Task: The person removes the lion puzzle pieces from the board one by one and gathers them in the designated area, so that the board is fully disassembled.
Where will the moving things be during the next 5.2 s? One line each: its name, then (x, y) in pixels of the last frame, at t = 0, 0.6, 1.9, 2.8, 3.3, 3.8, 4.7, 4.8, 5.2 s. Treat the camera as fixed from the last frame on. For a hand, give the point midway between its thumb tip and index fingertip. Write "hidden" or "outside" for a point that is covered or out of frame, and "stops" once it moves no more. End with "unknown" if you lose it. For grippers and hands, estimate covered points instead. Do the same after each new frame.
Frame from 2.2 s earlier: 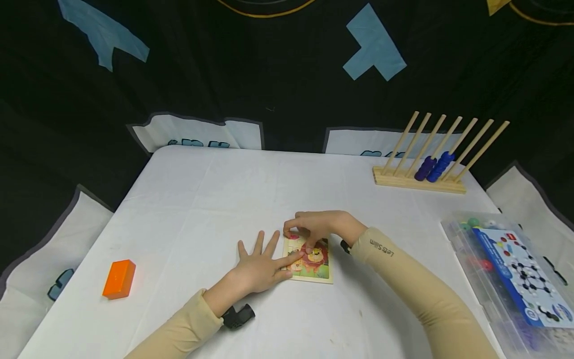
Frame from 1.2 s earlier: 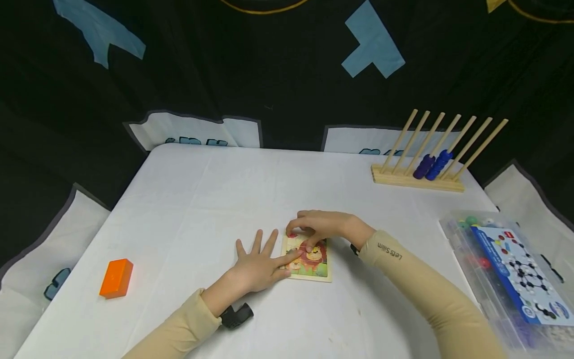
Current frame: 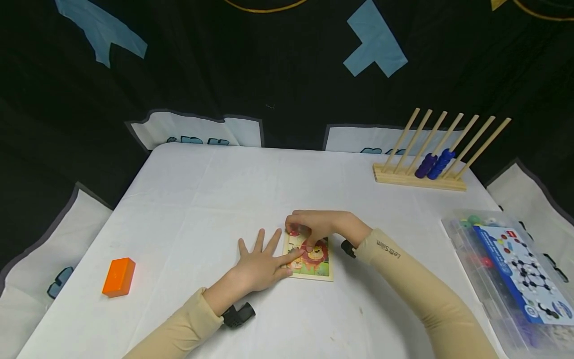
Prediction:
cream puzzle piece with red mark: (295, 237) (295, 237) (295, 238) (327, 231) (359, 228) (360, 229) hidden hidden hidden
right hand: (290, 242) (289, 240) (281, 242) (316, 234) (349, 229) (348, 231) (305, 243) stops

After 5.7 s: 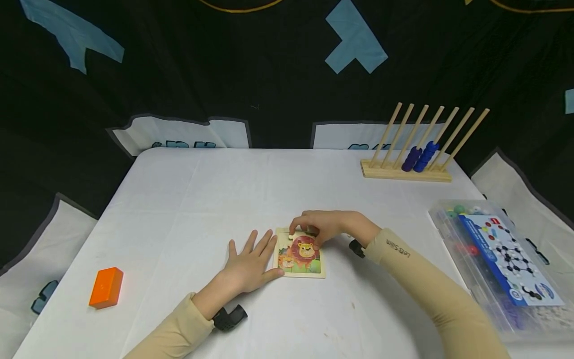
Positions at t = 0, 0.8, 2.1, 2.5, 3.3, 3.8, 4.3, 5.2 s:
puzzle piece with red mane top: (301, 237) (304, 230) (365, 225) (373, 223) stops
right hand: (295, 242) (297, 236) (357, 225) (365, 226) (361, 224) (311, 237) (306, 241) (307, 240)

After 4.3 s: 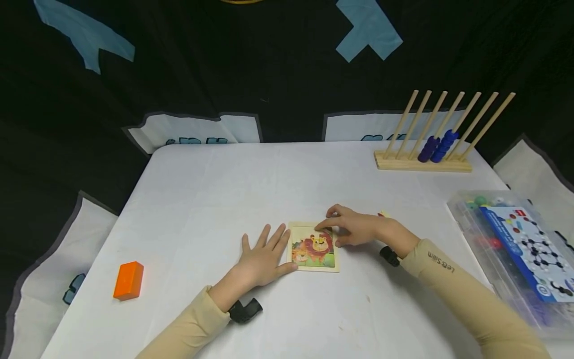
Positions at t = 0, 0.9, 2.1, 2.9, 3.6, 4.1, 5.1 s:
puzzle piece with dark green corner: (326, 232) (326, 230) (334, 226) (400, 218) (411, 223) stops
right hand: (318, 235) (319, 234) (331, 230) (395, 224) (404, 225) (361, 221) (291, 247)

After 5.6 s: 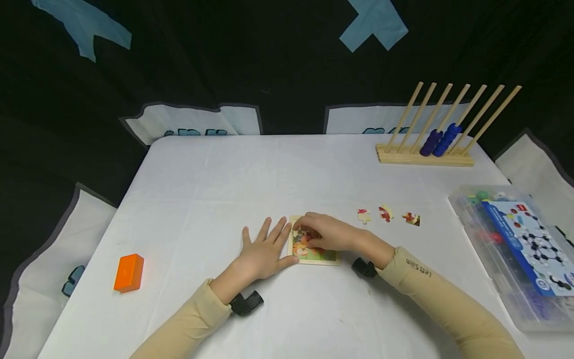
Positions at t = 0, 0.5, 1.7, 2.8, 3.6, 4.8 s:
puzzle piece with orange cub head: (300, 237) (300, 234) (361, 231) hidden hidden hidden
right hand: (293, 237) (289, 235) (352, 233) (346, 230) (305, 236) (309, 233)

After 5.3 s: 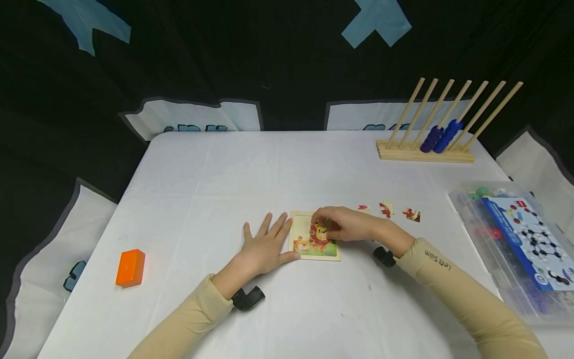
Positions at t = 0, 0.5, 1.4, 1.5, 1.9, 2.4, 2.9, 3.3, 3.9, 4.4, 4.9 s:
puzzle piece with lion face: (317, 231) (317, 232) (317, 237) (317, 237) (319, 236) (323, 240) (383, 233) (398, 239) (396, 237) (397, 239) hidden
right hand: (311, 230) (310, 230) (309, 239) (308, 239) (307, 244) (322, 236) (381, 230) (394, 236) (393, 233) (355, 223) (324, 231)

